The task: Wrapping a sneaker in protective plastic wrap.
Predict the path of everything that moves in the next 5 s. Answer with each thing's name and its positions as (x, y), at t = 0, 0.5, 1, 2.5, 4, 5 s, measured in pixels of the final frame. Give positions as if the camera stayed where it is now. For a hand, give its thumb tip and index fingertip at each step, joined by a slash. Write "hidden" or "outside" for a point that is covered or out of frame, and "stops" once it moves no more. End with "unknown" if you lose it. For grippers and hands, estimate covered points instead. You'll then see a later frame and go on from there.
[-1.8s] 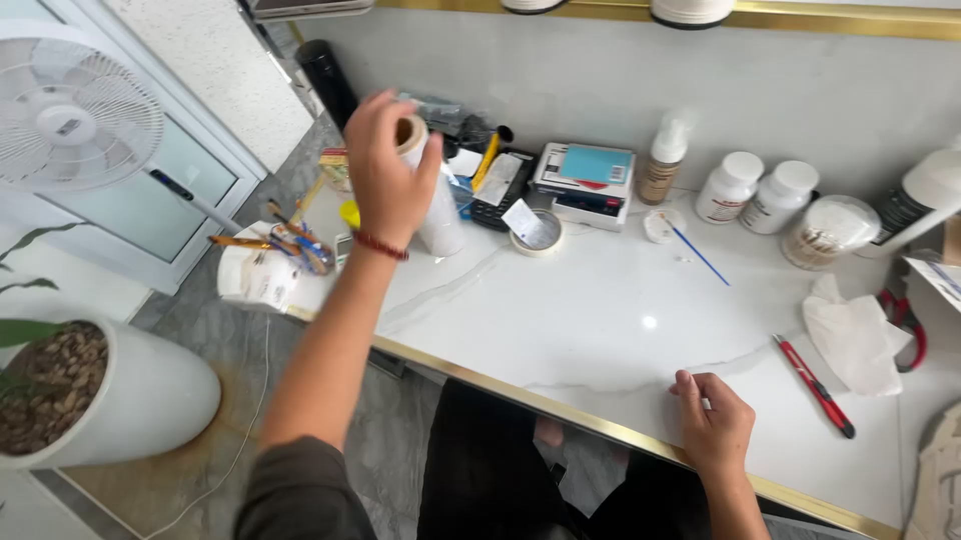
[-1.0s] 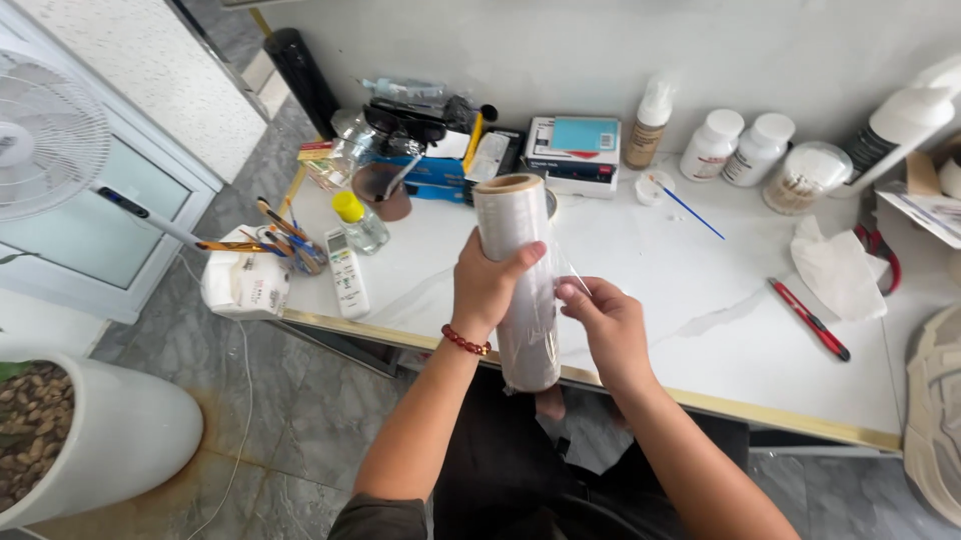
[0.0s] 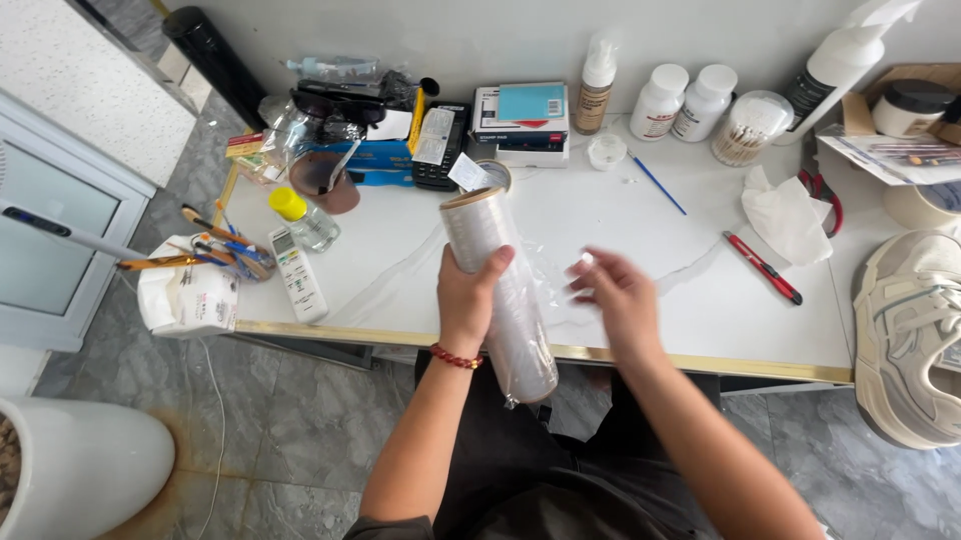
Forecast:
roll of clear plastic wrap: (502, 295) (477, 303) (475, 304) (480, 285) (472, 288) (516, 287)
thin blue paintbrush: (658, 183) (662, 138) (664, 121) (655, 130) (620, 103) (639, 136)
left hand: (508, 251)/(486, 236) (468, 269)/(463, 255) (464, 273)/(466, 272) (474, 262)/(469, 259) (466, 272)/(467, 262) (528, 237)/(494, 234)
right hand: (586, 265)/(583, 252) (667, 171)/(667, 161) (661, 178)/(665, 161) (654, 177)/(657, 164) (636, 123)/(626, 116) (565, 282)/(560, 289)

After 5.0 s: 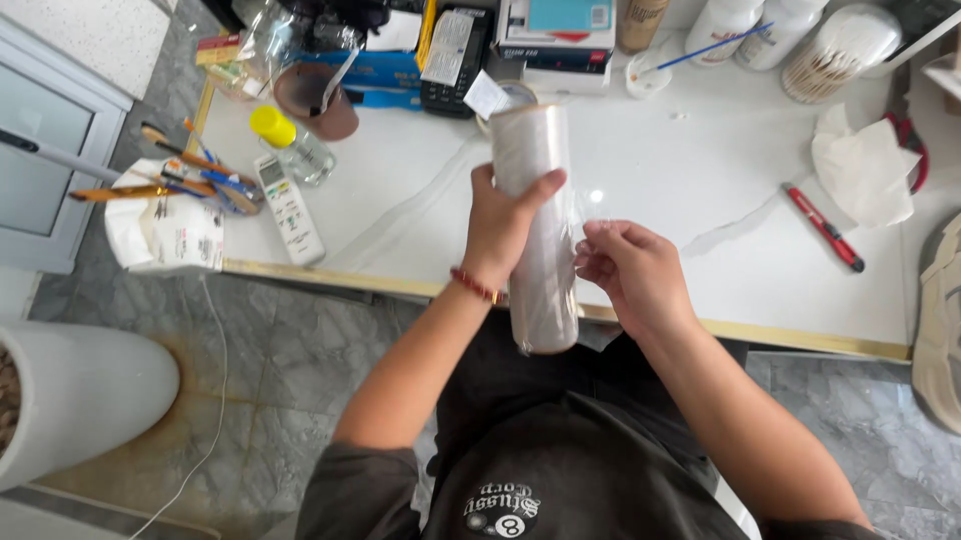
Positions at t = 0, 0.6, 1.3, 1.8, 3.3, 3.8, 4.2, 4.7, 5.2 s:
roll of clear plastic wrap: (536, 229) (529, 220) (527, 167) (522, 177) (495, 249) (469, 260) (435, 261) (427, 245) (421, 243)
left hand: (555, 172)/(511, 165) (542, 170)/(514, 170) (580, 131)/(499, 117) (558, 137)/(492, 122) (410, 248)/(515, 220) (408, 254)/(503, 207) (378, 261)/(479, 219) (398, 227)/(444, 213) (416, 220)/(405, 206)
right hand: (593, 226)/(586, 233) (608, 211)/(607, 221) (589, 266)/(593, 261) (598, 269)/(597, 269) (703, 50)/(652, 101) outside/(794, 30) unknown

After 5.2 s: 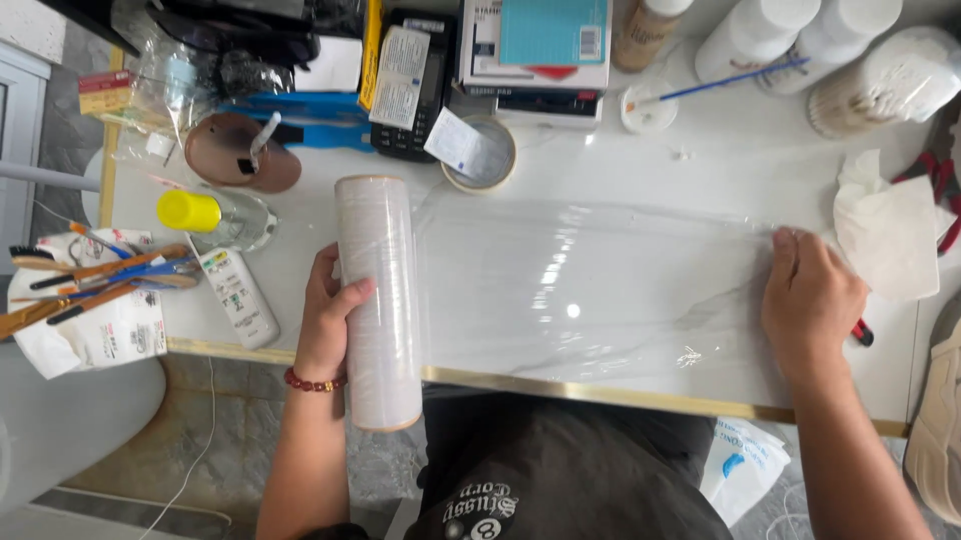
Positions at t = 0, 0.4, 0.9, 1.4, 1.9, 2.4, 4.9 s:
roll of clear plastic wrap: (378, 301) (382, 297) (383, 299) (369, 301) (350, 308) (315, 313) (296, 297)
left hand: (368, 285)/(358, 247) (380, 279)/(353, 237) (398, 277)/(352, 240) (361, 279)/(317, 231) (335, 283)/(287, 220) (352, 327)/(355, 290) (355, 280)/(320, 236)
right hand: (787, 239)/(784, 248) (772, 245)/(785, 247) (687, 268)/(678, 248) (652, 263)/(675, 200) (661, 255)/(678, 195) (652, 281)/(658, 210) unknown

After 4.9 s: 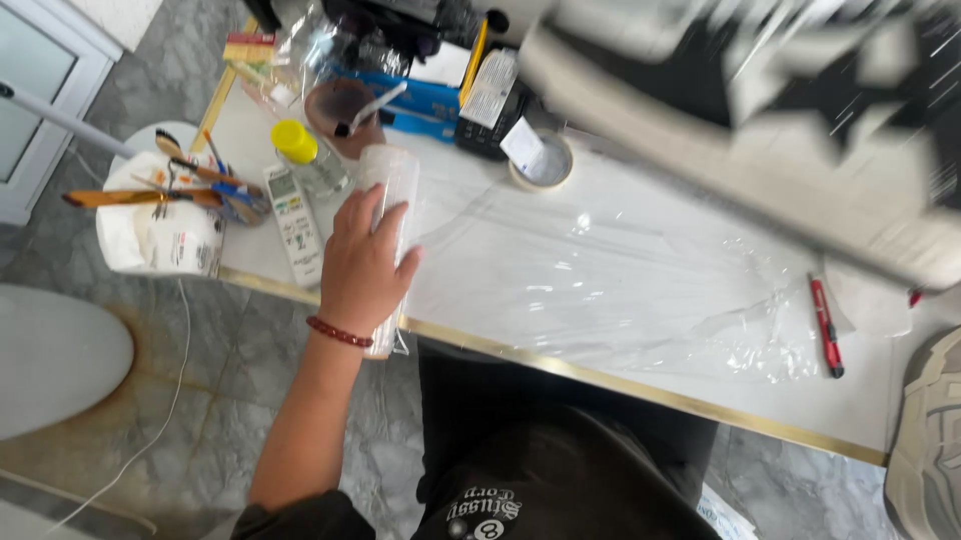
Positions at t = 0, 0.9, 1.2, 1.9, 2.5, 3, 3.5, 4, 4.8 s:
roll of clear plastic wrap: (378, 251) (364, 251) (368, 249) (361, 243) (360, 244) (372, 225) stops
black and white star sneaker: hidden (602, 287) (634, 279) (681, 291) (614, 281) (612, 271) (614, 260) (629, 267) (629, 267)
left hand: (419, 256)/(402, 210) (382, 246)/(382, 210) (380, 241)/(382, 207) (374, 238)/(378, 203) (375, 238)/(380, 204) (580, 252)/(591, 235) (658, 259)/(661, 251) (729, 244)/(784, 258) (694, 223)/(702, 230)

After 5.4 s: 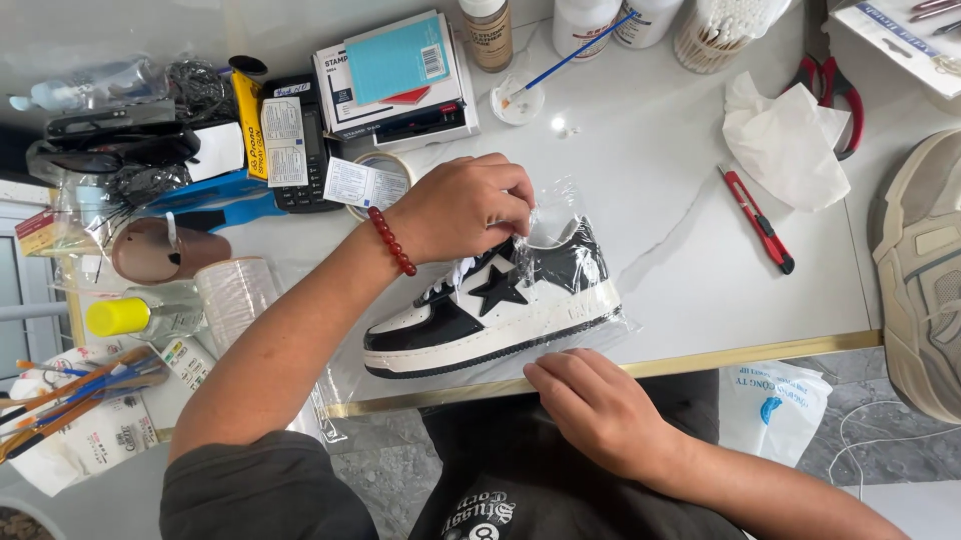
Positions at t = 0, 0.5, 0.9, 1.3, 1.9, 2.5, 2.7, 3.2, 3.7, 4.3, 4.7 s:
roll of clear plastic wrap: (263, 348) (263, 348) (263, 348) (269, 370) (273, 361) (245, 373) (237, 375) (251, 371) (450, 277) (486, 266) (502, 251)
black and white star sneaker: (493, 305) (480, 306) (477, 315) (471, 344) (472, 340) (477, 319) (479, 318) (476, 315) (521, 303) (554, 317) (554, 317)
left hand: (512, 230)/(510, 237) (534, 278)/(509, 241) (394, 295)/(368, 263) (253, 446)/(206, 436) (294, 401)/(241, 369) (248, 418)/(237, 379) (225, 433)/(232, 380) (210, 473)/(264, 389) (412, 378)/(442, 298) (481, 353)/(444, 267) (398, 327)/(395, 294)
right hand: (547, 391)/(532, 365) (557, 353)/(549, 323) (524, 326)/(492, 280) (498, 330)/(455, 295) (487, 336)/(442, 297) (556, 285)/(536, 274) (556, 340)/(530, 312) (547, 352)/(527, 307) (556, 351)/(533, 310) (528, 277)/(533, 269) (482, 311)/(497, 279)

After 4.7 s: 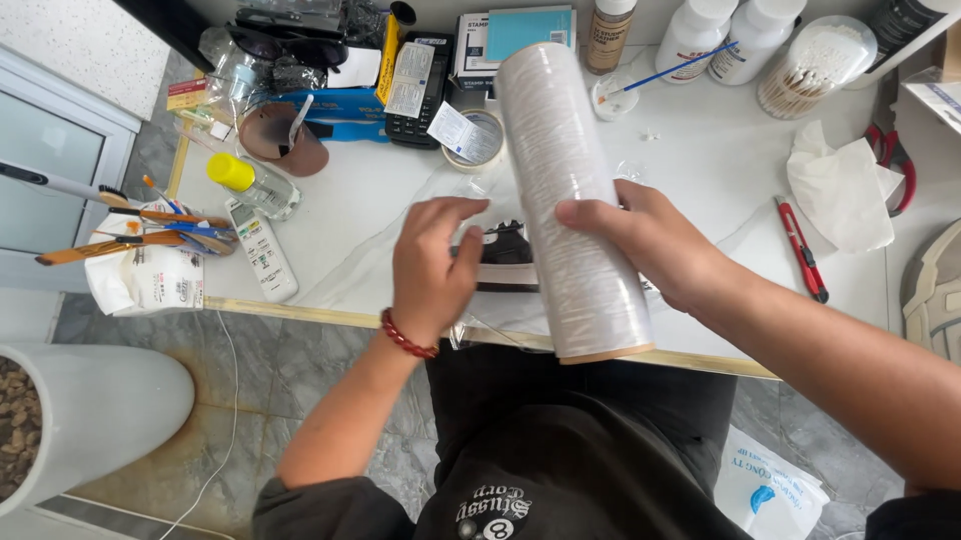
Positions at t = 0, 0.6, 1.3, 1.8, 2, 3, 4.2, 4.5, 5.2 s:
roll of clear plastic wrap: (574, 204) (606, 205) (675, 201) (701, 194) (726, 204) (715, 207) (716, 210) (689, 270) (625, 309)
black and white star sneaker: (518, 258) (532, 250) (543, 245) (543, 242) (545, 244) (545, 250) (553, 274) (564, 272) (571, 259)
left hand: (478, 226)/(481, 203) (461, 253)/(455, 225) (466, 253)/(464, 225) (465, 255)/(464, 223) (464, 254)/(458, 222) (480, 239)/(491, 228) (447, 303)/(502, 258) (447, 327)/(518, 266) (455, 335)/(517, 275)
right hand: (567, 207)/(570, 214) (604, 217)/(625, 209) (674, 231)/(681, 193) (698, 241)/(745, 139) (700, 250)/(784, 139) (688, 233)/(712, 175) (699, 237)/(725, 151) (711, 239)/(669, 185) (677, 252)/(655, 253)

